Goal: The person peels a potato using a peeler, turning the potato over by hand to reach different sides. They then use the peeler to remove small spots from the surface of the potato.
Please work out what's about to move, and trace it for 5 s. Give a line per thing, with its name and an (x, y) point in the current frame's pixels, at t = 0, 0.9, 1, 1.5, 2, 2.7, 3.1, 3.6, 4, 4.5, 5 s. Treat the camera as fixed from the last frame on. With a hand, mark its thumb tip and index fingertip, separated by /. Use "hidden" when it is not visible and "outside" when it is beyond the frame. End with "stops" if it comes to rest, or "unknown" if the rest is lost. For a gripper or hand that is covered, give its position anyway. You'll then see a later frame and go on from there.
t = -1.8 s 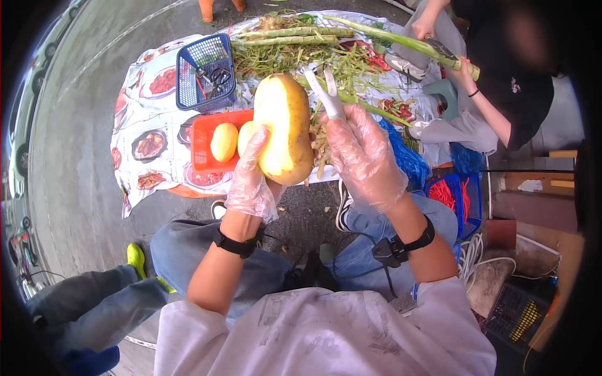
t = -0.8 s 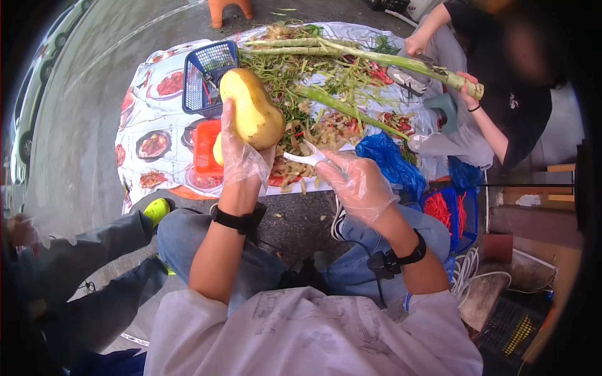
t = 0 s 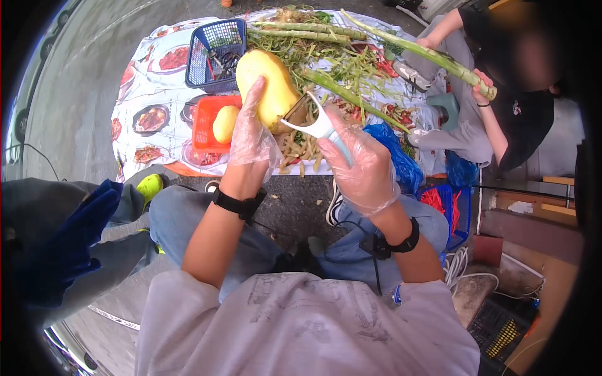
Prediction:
large yellow potato: (269, 90) (258, 89) (261, 90) (257, 94) (250, 95) (235, 92) (249, 96) (232, 93) (242, 102) (252, 105) (226, 101)
white and light blue peeler: (323, 127) (331, 119) (319, 122) (334, 128) (301, 125) (344, 112) (297, 123) (345, 124) (312, 110) (293, 132) (329, 110)
left hand: (260, 79)/(271, 78) (238, 70)/(256, 70) (243, 72)/(259, 73) (232, 73)/(254, 72) (234, 75)/(251, 76) (206, 73)/(229, 68) (235, 77)/(247, 78) (207, 73)/(229, 68) (215, 82)/(235, 81) (229, 83)/(247, 84) (195, 82)/(221, 79)
right hand: (323, 143)/(334, 109) (332, 138)/(338, 103) (321, 143)/(328, 107) (340, 139)/(340, 112) (308, 145)/(307, 103) (346, 126)/(347, 100) (308, 145)/(301, 107) (346, 136)/(342, 116) (317, 132)/(319, 97) (304, 148)/(300, 113) (328, 122)/(334, 97)

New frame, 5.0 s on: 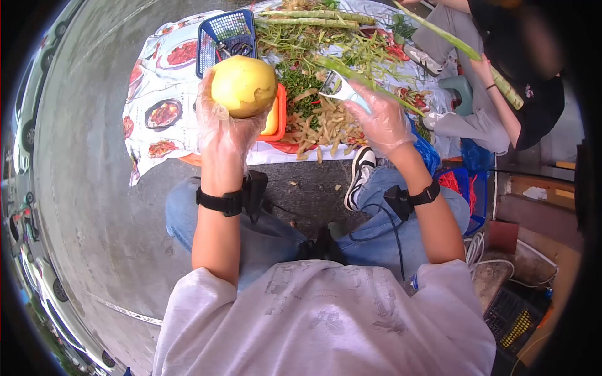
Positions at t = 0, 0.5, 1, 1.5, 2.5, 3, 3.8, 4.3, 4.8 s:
large yellow potato: (243, 86) (253, 82) (255, 80) (260, 80) (258, 82) (252, 78) (273, 79) (309, 68) (311, 101)
white and light blue peeler: (347, 92) (312, 107) (308, 110) (313, 108) (310, 111) (317, 104) (355, 76) (368, 77) (374, 89)
left hand: (209, 69)/(236, 66) (219, 69)/(246, 65) (222, 68)/(249, 62) (228, 65)/(255, 61) (227, 68)/(255, 63) (218, 69)/(243, 61) (239, 63)/(266, 57) (266, 55)/(294, 49) (276, 70)/(308, 70)
right hand: (347, 103)/(351, 79) (311, 120)/(313, 119) (310, 122)/(308, 116) (314, 122)/(313, 117) (311, 121)/(304, 120) (325, 118)/(316, 119) (329, 89)/(332, 77) (326, 110)/(341, 62) (389, 91)/(384, 76)

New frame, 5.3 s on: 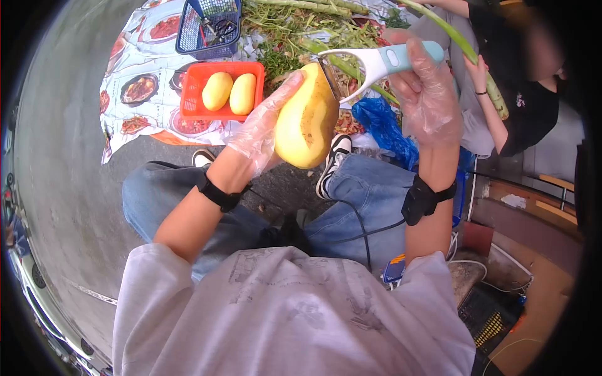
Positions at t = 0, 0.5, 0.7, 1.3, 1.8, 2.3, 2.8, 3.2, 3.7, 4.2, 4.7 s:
large yellow potato: (307, 117) (295, 141) (299, 151) (305, 145) (301, 131) (304, 134) (293, 132) (296, 133) (301, 148) (312, 146) (320, 158)
white and light blue peeler: (378, 63) (318, 139) (320, 138) (392, 65) (385, 75) (362, 101) (374, 61) (352, 104) (370, 65) (371, 105) (383, 61)
left hand: (290, 73)/(319, 82) (296, 94)/(323, 94) (304, 99)/(327, 108) (306, 104)/(322, 111) (293, 92)/(308, 97) (286, 88)/(322, 104) (267, 89)/(305, 99) (278, 89)/(309, 99) (282, 108)/(306, 112) (317, 134)/(326, 119) (324, 172)/(330, 121)
right hand: (412, 43)/(388, 38) (322, 121)/(316, 115) (318, 123)/(316, 109) (394, 47)/(398, 48) (379, 63)/(386, 64) (378, 79)/(371, 75) (377, 54)/(377, 49) (366, 84)/(358, 78) (364, 53)/(371, 56) (381, 86)/(376, 80) (374, 45)/(386, 54)

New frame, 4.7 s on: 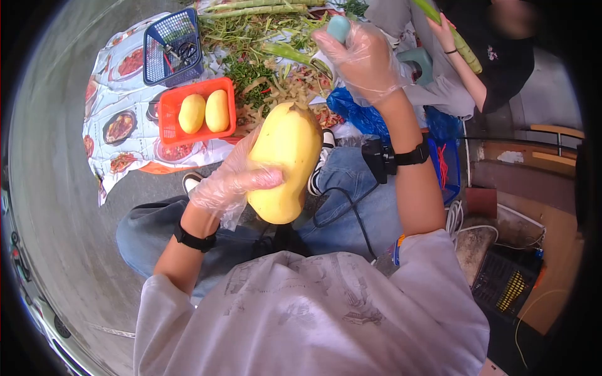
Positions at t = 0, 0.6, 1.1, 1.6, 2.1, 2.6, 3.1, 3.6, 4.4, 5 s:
large yellow potato: (284, 162) (258, 121) (263, 125) (241, 127) (266, 132) (253, 134) (251, 123) (265, 123) (278, 141) (271, 143)
white and light blue peeler: (330, 49) (355, 52) (312, 68) (346, 42) (315, 59) (336, 56) (314, 40) (286, 56) (318, 69) (334, 59)
left hand: (286, 175)/(291, 122) (294, 146)/(243, 86) (298, 150)/(251, 86) (234, 139)/(231, 94) (283, 148)/(261, 96) (254, 150)/(244, 98) (220, 109)/(259, 93) (271, 110)/(264, 89) (286, 139)/(282, 111) (286, 165)/(267, 110)
right hand: (317, 36)/(333, 41) (392, 21)/(364, 34) (328, 38)/(325, 45) (356, 20)/(351, 31) (327, 19)/(325, 27) (335, 29)/(343, 42) (341, 49)/(324, 33) (305, 69)/(298, 48) (320, 43)/(318, 57) (351, 27)/(325, 47)

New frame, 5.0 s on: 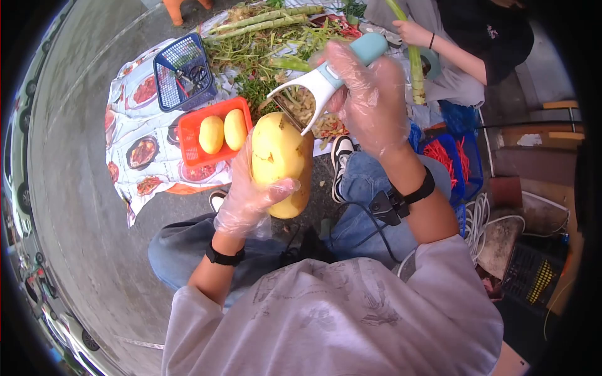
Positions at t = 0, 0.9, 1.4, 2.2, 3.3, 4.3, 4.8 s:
large yellow potato: (282, 164) (271, 150) (295, 170) (288, 164) (236, 157) (244, 89) (237, 66)
white and light blue peeler: (325, 79) (349, 52) (291, 125) (297, 113) (364, 59) (259, 50) (254, 51)
left hand: (297, 183)/(276, 131) (287, 150)/(268, 121) (315, 162)/(303, 145) (306, 155)/(294, 143) (197, 146)/(234, 130) (219, 69)/(238, 65) (220, 48)/(235, 46)
right hand: (335, 45)/(316, 68) (351, 34)/(345, 45) (280, 141)/(299, 126) (286, 116)/(305, 113) (380, 59)/(365, 59) (268, 56)/(264, 41) (259, 55)/(259, 47)

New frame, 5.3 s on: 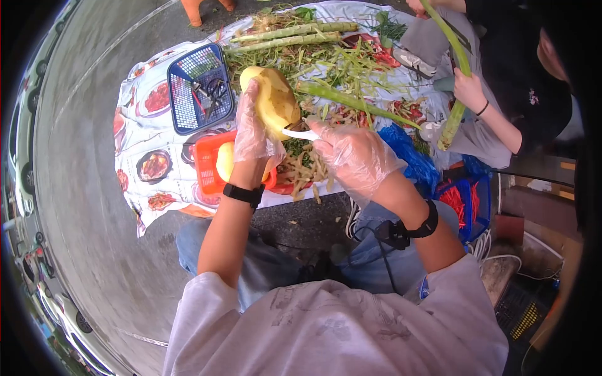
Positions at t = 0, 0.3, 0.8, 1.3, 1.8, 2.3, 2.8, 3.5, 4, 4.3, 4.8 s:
large yellow potato: (272, 102) (255, 95) (287, 160) (264, 144) (279, 138) (263, 135) (275, 138) (252, 131) (258, 143) (238, 147) (245, 157)
white and light blue peeler: (312, 135) (347, 129) (319, 154) (291, 150) (313, 166) (367, 124) (311, 168) (333, 143) (298, 177) (343, 145) (328, 145)
left hand: (251, 81)/(269, 77) (219, 79)/(244, 69) (261, 140)/(290, 115) (237, 125)/(263, 108) (263, 119)/(272, 112) (225, 116)/(252, 99) (259, 117)/(267, 107) (213, 112)/(242, 101) (236, 121)/(252, 114) (205, 126)/(236, 117) (216, 132)/(239, 129)
right hand: (322, 145)/(315, 125) (354, 140)/(347, 124) (328, 172)/(324, 140) (301, 168)/(294, 135) (323, 177)/(319, 154) (376, 137)/(373, 115) (324, 183)/(317, 153) (339, 151)/(330, 125) (316, 187)/(290, 165) (348, 154)/(326, 140) (345, 155)/(326, 132)

